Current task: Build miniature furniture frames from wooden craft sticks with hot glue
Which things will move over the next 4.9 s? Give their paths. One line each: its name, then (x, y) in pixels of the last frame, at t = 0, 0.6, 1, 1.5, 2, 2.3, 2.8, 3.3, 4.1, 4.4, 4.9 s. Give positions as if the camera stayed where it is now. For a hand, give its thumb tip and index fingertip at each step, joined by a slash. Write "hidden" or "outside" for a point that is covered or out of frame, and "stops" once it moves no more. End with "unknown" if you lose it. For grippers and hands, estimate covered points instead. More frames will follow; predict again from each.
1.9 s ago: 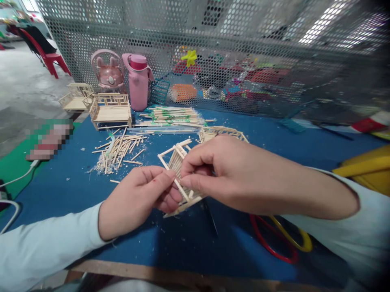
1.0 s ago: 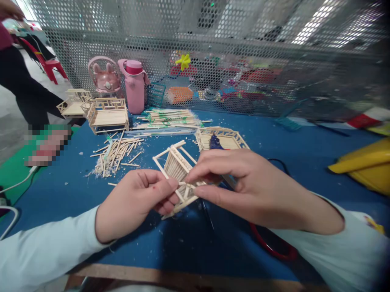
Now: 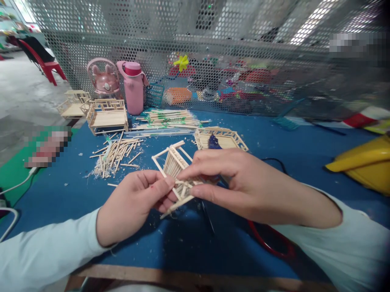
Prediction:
wooden stick chair frame with cross brace: (178, 178) (179, 177) (186, 162) (186, 164) (186, 172) (181, 175) (178, 174) stops
left hand: (186, 177)/(175, 197) (177, 161)/(177, 174) (183, 151)/(176, 165) (149, 149)/(149, 150) (175, 181)/(177, 177) (180, 187)/(182, 179) (180, 188)/(186, 182) stops
right hand: (192, 184)/(177, 181) (196, 191)/(188, 176) (210, 161)/(213, 136) (211, 153)/(200, 154) (216, 166)/(212, 159) (195, 176)/(186, 184) (186, 176)/(185, 182) (186, 179)/(185, 180) (186, 179)/(177, 178) (186, 181)/(176, 176) (187, 177)/(176, 179)

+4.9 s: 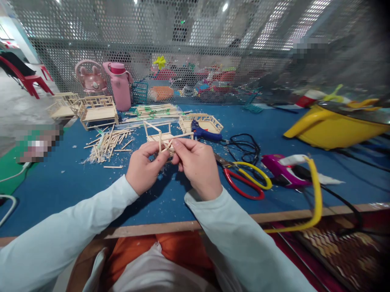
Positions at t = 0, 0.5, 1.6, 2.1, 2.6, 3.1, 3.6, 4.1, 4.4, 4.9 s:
wooden stick chair frame with cross brace: (165, 140) (171, 143) (172, 142) (172, 141) (173, 142) (172, 142) (172, 142) (172, 142) (169, 142) (169, 143)
blue hot glue gun: (205, 132) (205, 132) (233, 105) (231, 114) (237, 126) (225, 130) (223, 130) (232, 125) (220, 135) (218, 136)
left hand: (169, 151)/(173, 148) (165, 149)/(169, 149) (164, 146)/(168, 144) (166, 146)/(170, 141) (167, 146)/(166, 130) (164, 143)/(162, 126) stops
right hand: (172, 139)/(165, 145) (214, 127)/(209, 121) (221, 113)/(213, 117) (224, 124)/(213, 125) (230, 137)/(218, 137) (218, 141)/(211, 143) (216, 141)/(213, 144) (222, 137)/(213, 135) (212, 148)/(205, 138) (211, 147)/(205, 144)

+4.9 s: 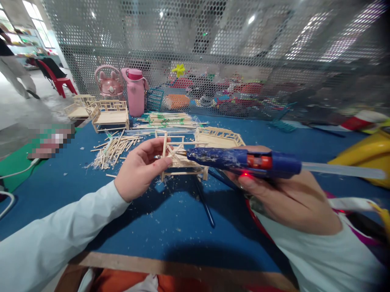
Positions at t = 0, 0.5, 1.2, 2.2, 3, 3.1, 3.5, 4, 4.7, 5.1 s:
wooden stick chair frame with cross brace: (179, 161) (183, 159) (182, 158) (182, 158) (173, 172) (171, 169) (171, 169) (169, 170) (169, 169) (173, 167)
blue hot glue gun: (245, 162) (248, 158) (252, 156) (243, 152) (243, 153) (241, 152) (208, 162) (199, 165) (199, 165) (242, 136)
left hand: (174, 158)/(172, 141) (174, 158)/(173, 143) (173, 159)/(171, 146) (174, 157)/(170, 147) (164, 144)/(155, 137) (160, 139)/(154, 135) (153, 198)/(152, 182) (158, 192)/(151, 186) stops
right hand: (233, 175)/(225, 169) (238, 170)/(226, 164) (241, 170)/(228, 161) (234, 163)/(225, 167) (248, 163)/(232, 171) (243, 161)/(230, 169) (212, 167)/(211, 171) (205, 168)/(205, 176) (206, 166)/(206, 176) (245, 136)/(238, 142)

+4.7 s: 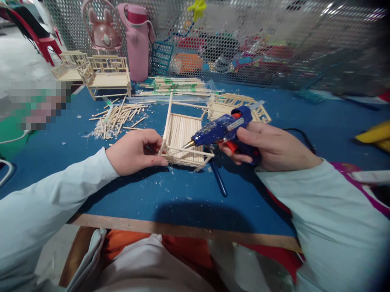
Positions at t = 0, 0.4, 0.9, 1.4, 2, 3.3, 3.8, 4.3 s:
wooden stick chair frame with cross brace: (183, 138) (187, 136) (187, 130) (184, 113) (179, 93) (189, 115) (189, 115) (182, 122)
blue hot glue gun: (224, 130) (290, 90) (257, 109) (247, 115) (248, 110) stops
blue-handled cutting pliers: (217, 173) (217, 173) (217, 173) (217, 173) (212, 146) (228, 132) stops
left hand: (167, 162)/(160, 156) (166, 164)/(162, 156) (164, 148)/(164, 148) (167, 134)/(163, 134) (164, 111)/(159, 107) (176, 139)/(171, 134) (172, 134)/(171, 128) (158, 135)/(161, 132)
right hand: (235, 131)/(228, 144) (295, 90)/(276, 103) (257, 116)/(258, 103) (254, 115)/(250, 105) (209, 164)/(212, 168) (188, 149)/(186, 119) (227, 128)/(242, 109) (221, 131)/(225, 123)

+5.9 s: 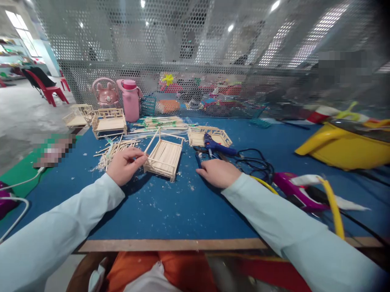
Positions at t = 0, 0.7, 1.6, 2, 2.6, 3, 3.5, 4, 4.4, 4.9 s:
left hand: (147, 157)/(148, 159) (131, 147)/(130, 140) (151, 168)/(150, 166) (155, 171)/(154, 170) (156, 171)/(155, 171) (156, 171)/(155, 171) (146, 162)/(144, 158) (146, 160)/(146, 161) (156, 176)/(156, 171) (157, 168)/(155, 167)
right hand: (200, 168)/(205, 173) (210, 152)/(210, 157) (199, 172)/(186, 164) (167, 171)/(166, 168) (166, 168)/(164, 169) (167, 170)/(165, 167) (197, 153)/(199, 158) (183, 168)/(175, 169) (182, 173)/(176, 178) (173, 161)/(176, 164)

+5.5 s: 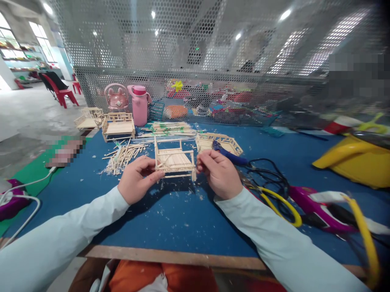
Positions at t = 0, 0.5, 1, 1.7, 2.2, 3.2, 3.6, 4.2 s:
wooden stick chair frame with cross brace: (174, 159) (175, 152) (165, 144) (170, 155) (174, 154) (166, 152) stops
left hand: (163, 172)/(160, 171) (163, 168)/(160, 165) (155, 162)/(150, 161) (160, 168)/(157, 167) (162, 169)/(159, 167) (162, 179)/(160, 174) (187, 209)/(184, 188) (191, 195)/(198, 194)
right hand: (200, 152)/(200, 160) (160, 192)/(157, 187) (247, 132)/(246, 148) (205, 163)/(197, 159) (170, 179)/(165, 163) (200, 183)/(206, 191) (184, 197)/(179, 204) (251, 199)/(250, 191)

